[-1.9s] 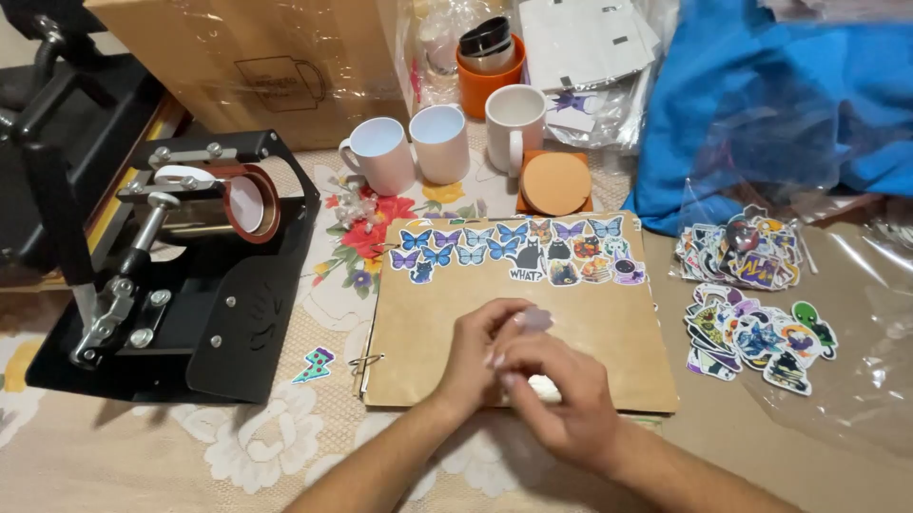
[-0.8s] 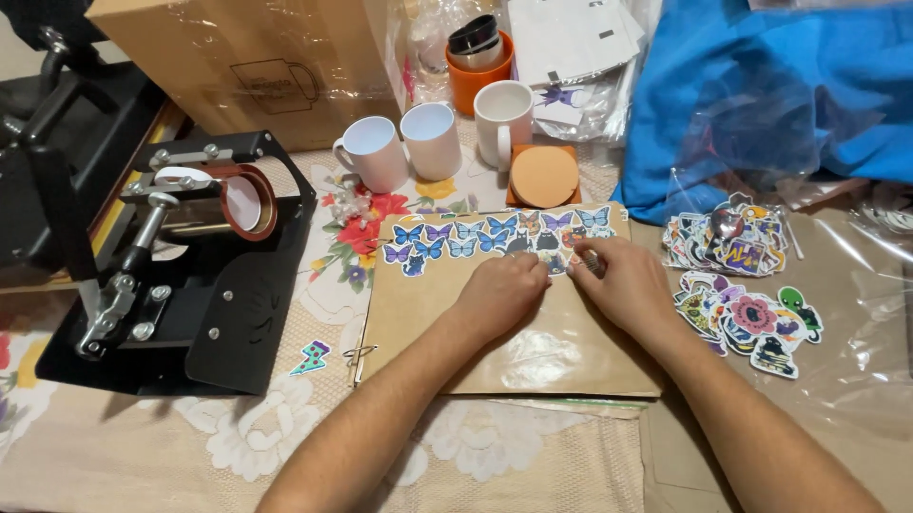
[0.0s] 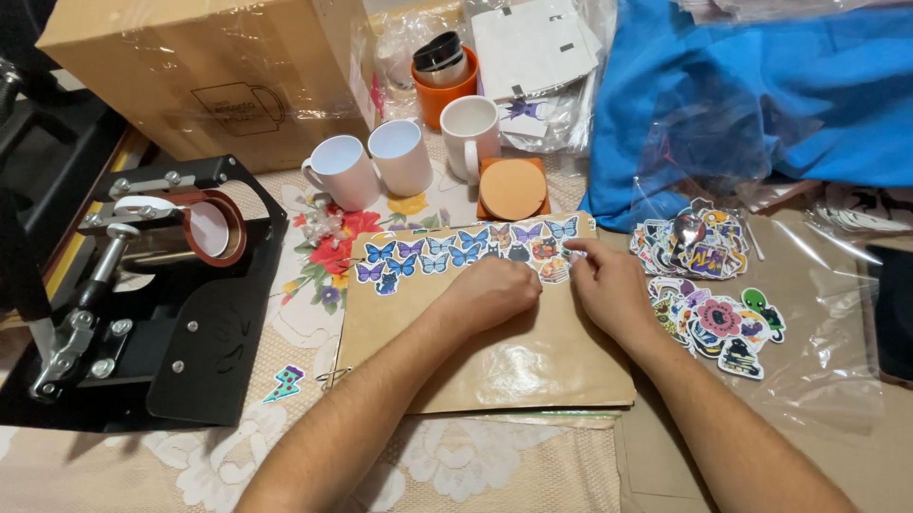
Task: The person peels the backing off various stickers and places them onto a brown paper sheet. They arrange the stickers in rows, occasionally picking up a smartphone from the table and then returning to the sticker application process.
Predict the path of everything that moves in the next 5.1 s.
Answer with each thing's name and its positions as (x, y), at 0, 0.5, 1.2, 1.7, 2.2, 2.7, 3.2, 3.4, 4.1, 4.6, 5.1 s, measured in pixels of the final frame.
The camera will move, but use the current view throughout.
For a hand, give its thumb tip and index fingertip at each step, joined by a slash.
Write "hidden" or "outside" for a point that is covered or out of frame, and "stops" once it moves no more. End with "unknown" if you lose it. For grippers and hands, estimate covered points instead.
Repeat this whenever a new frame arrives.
purple teacup sticker: (581, 271) (581, 271) (581, 271) (581, 271) (581, 271) (580, 272) (582, 275) (583, 264) (534, 267) (539, 286) (542, 283)
left hand: (524, 283)/(521, 287) (536, 280)/(535, 284) (573, 310)/(564, 292) (571, 310)/(564, 292) (568, 313)/(567, 294) (567, 315)/(559, 278) (574, 319)/(556, 264) (558, 305)/(556, 263) (533, 277)/(536, 259) (543, 287)/(548, 270) (536, 285)/(543, 269)
right hand: (575, 258)/(564, 245) (591, 251)/(584, 242) (604, 278)/(591, 259) (597, 276)/(596, 254) (599, 247)/(590, 256) (586, 274)/(591, 276) (583, 280)/(587, 278) (591, 265)/(594, 256) (566, 270)/(549, 270) (555, 287)/(558, 285) (554, 286)/(549, 283)

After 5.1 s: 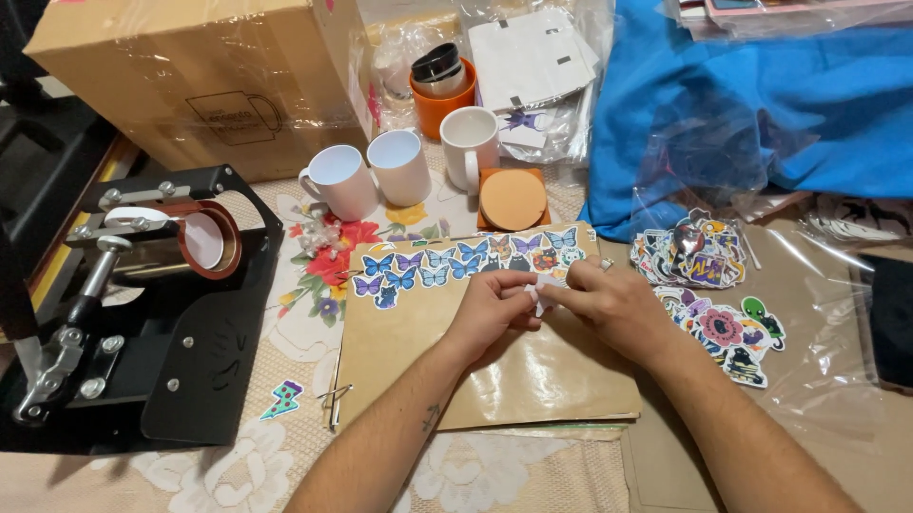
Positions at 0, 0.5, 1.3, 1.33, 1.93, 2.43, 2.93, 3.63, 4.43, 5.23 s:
purple teacup sticker: (544, 294) (544, 299) (545, 300) (544, 300) (552, 295) (627, 314) (722, 339) stops
left hand: (539, 296)/(544, 279) (542, 298)/(545, 280) (542, 298)/(546, 280) (542, 297)/(545, 280) (539, 298)/(546, 281) (535, 337)/(547, 323) (523, 298)/(525, 295) (537, 331)/(539, 304) (538, 333)/(544, 298) (543, 341)/(532, 275)
right hand: (557, 296)/(551, 294) (555, 294)/(555, 291) (557, 298)/(553, 294) (556, 296)/(553, 292) (608, 246)/(599, 242) (555, 322)/(546, 293) (608, 258)/(598, 258) (580, 273)/(574, 263) (573, 267)/(571, 273) (560, 279)/(564, 282)

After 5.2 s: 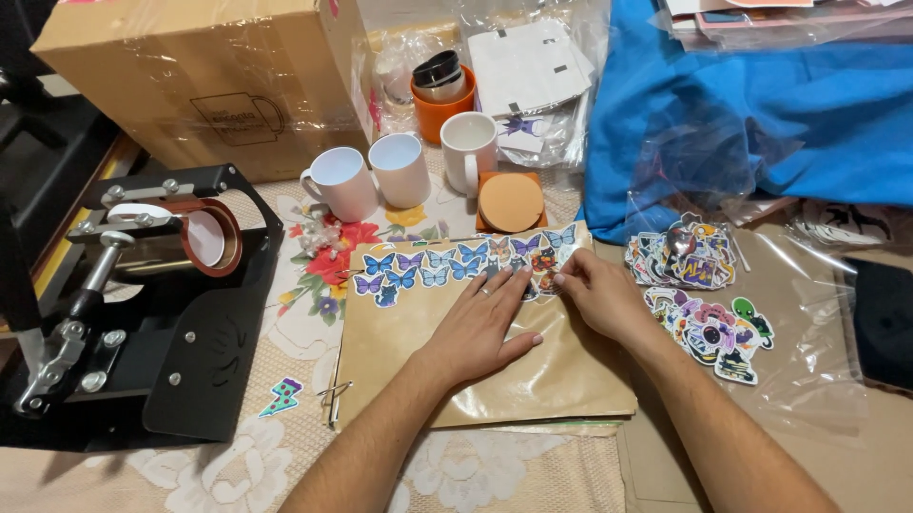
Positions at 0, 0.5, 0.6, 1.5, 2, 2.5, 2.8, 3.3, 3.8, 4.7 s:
round orange and cream sticker: (545, 284) (545, 283) (535, 294) (519, 291) (512, 289) (513, 287) (507, 295) (513, 295) (515, 292) (512, 302)
left hand: (540, 337)/(530, 273) (499, 281)/(508, 258) (488, 269)/(504, 260) (517, 297)/(520, 283) (500, 287)/(507, 280) (510, 290)/(514, 278) (512, 292)/(518, 282) (512, 295)/(519, 288) (510, 290)/(515, 288) (506, 295)/(513, 294)
right hand: (557, 277)/(560, 280) (560, 284)/(548, 290) (561, 306)/(539, 307) (526, 300)/(524, 301) (542, 292)/(542, 291) (522, 304)/(534, 300) (527, 297)/(527, 296) (526, 297)/(527, 298) (532, 296)/(533, 296) (530, 306)/(520, 305)

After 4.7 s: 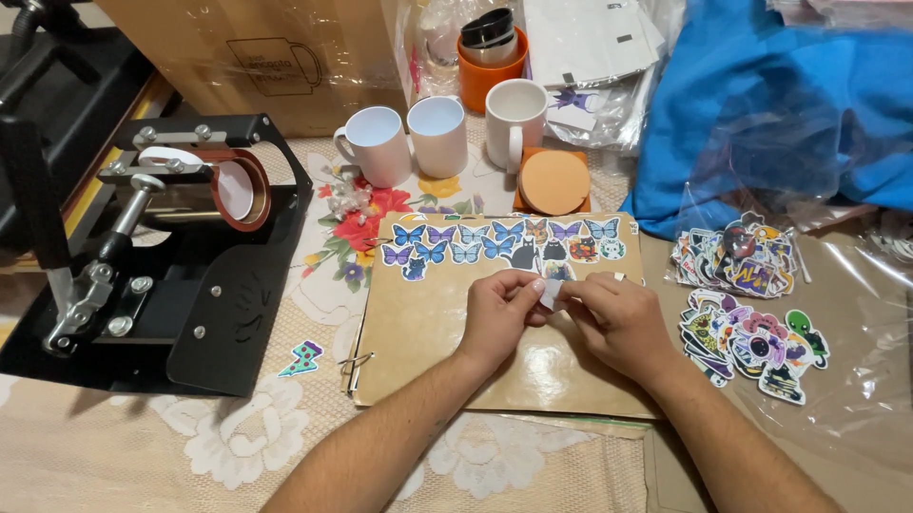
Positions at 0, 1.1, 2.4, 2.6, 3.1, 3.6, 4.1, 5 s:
round orange and cream sticker: (551, 292) (543, 283) (732, 345) stops
left hand: (541, 283)/(548, 282) (530, 274)/(540, 275) (548, 287)/(553, 283) (596, 293)/(604, 266) (594, 294)/(589, 279) (610, 311)/(611, 307) (456, 210)/(455, 219) (307, 202)/(305, 204)
right hand: (566, 297)/(556, 295) (571, 302)/(567, 304) (668, 274)/(670, 296) (652, 256)/(646, 283) (613, 273)/(577, 262) (661, 260)/(568, 255) (681, 257)/(582, 247) (560, 285)/(555, 258)

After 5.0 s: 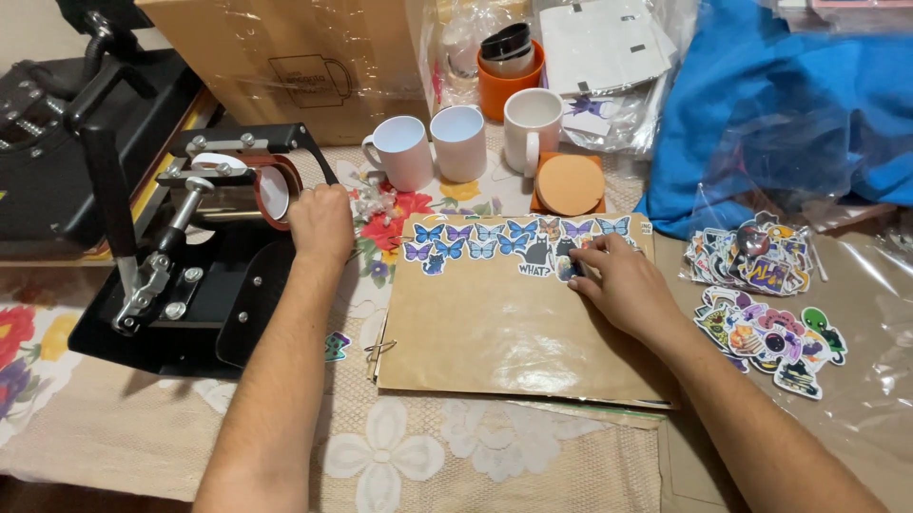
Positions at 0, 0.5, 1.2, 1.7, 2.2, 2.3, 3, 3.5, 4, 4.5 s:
dark cat sticker with yellow detail: (568, 269) (568, 269) (566, 270) (563, 289) (566, 292) (568, 292) (558, 291) (559, 291) (559, 296) (555, 287)
left hand: (338, 205)/(337, 206) (382, 189)/(369, 198) (571, 328)/(560, 221) (561, 296)/(571, 285) (564, 299)/(583, 279) (561, 299)/(581, 280) (544, 287)/(562, 283) (553, 290)/(555, 293) (556, 295)/(558, 297) (541, 283)/(548, 287)
right hand: (576, 281)/(571, 255) (575, 282)/(580, 255) (585, 264)/(580, 261) (595, 301)/(581, 300) (576, 300)/(575, 294) (572, 298)/(571, 297) (588, 290)/(586, 290) (569, 298)/(570, 291) (571, 297)/(566, 293) (575, 300)/(572, 299)

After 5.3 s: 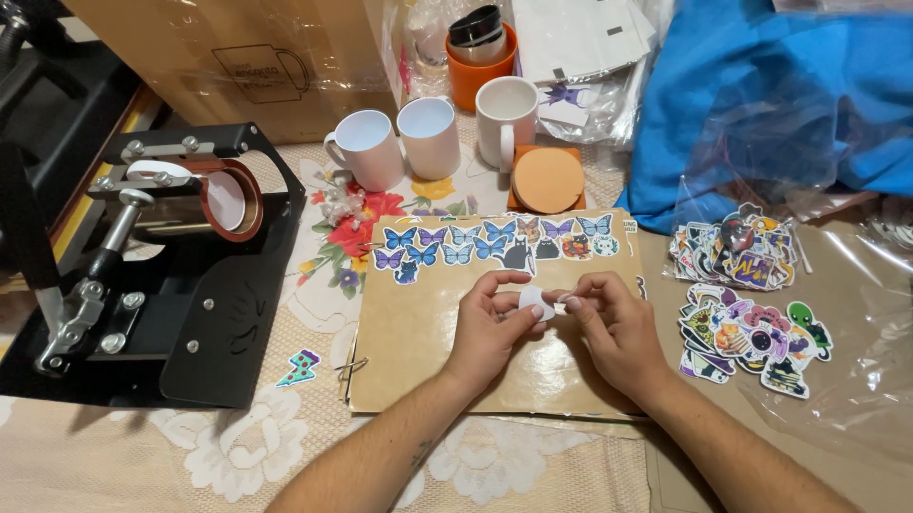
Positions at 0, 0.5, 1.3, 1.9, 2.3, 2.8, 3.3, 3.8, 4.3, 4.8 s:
dark cat sticker with yellow detail: (535, 302) (547, 298) (639, 303) (724, 308) stops
black cat WHAT? sticker: (515, 258) (515, 258) (515, 258) (515, 258) (515, 258) (513, 261) (516, 265) (519, 281) (526, 287) (521, 296)
left hand: (541, 310)/(530, 279) (540, 307)/(535, 297) (503, 281)/(499, 250) (536, 327)/(476, 225) (536, 326)/(475, 224) (535, 328)/(474, 224) (477, 266)/(466, 214) (515, 286)/(524, 269) (521, 294)/(528, 279) (517, 287)/(525, 284)
right hand: (562, 297)/(563, 294) (591, 299)/(573, 291) (708, 275)/(721, 265) (527, 248)/(526, 235) (522, 240)/(525, 236) (520, 247)/(529, 242) (541, 277)/(541, 281) (546, 291)/(543, 281) (538, 286)/(535, 286) (535, 294)/(534, 294)

